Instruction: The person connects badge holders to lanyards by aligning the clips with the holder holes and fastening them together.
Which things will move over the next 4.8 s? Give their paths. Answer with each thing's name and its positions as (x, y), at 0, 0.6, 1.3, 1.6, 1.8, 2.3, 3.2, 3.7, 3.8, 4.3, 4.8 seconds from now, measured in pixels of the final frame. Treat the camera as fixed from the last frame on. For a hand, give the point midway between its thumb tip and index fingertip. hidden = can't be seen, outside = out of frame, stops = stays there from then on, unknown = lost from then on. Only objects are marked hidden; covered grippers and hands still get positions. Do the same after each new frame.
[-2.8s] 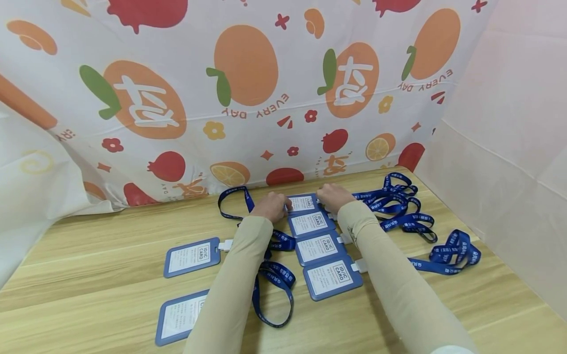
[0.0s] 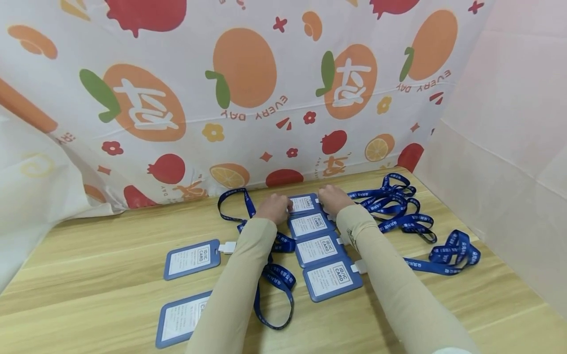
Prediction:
left hand: (275, 213) (275, 213) (277, 210) (277, 210) (277, 209) (277, 205) (278, 204) (277, 206) (276, 207) (270, 213) (263, 221)
right hand: (307, 205) (306, 205) (305, 203) (306, 203) (307, 202) (302, 197) (298, 194) (294, 193) (294, 194) (292, 199) (290, 203)

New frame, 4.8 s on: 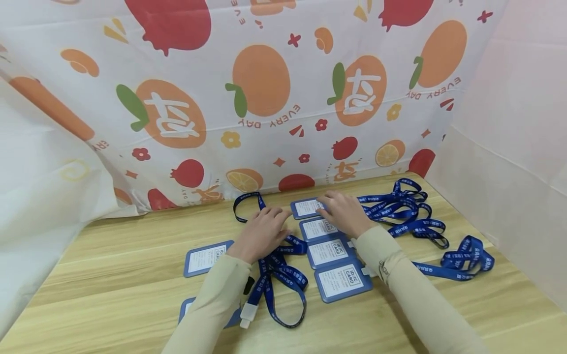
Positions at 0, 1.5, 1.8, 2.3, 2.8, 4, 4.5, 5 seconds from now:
blue badge holder: (188, 309) (188, 309) (188, 309) (188, 309) (188, 309) (216, 310) stops
blue lanyard with white clip: (278, 275) (278, 275) (278, 275) (278, 275) (278, 275) (278, 275) (271, 314) (275, 318)
left hand: (276, 223) (258, 253) (251, 259) (240, 268) (226, 277) (216, 301) (211, 311) (212, 312)
right hand: (302, 206) (292, 231) (285, 234) (274, 242) (264, 252) (238, 287) (232, 306) (230, 313)

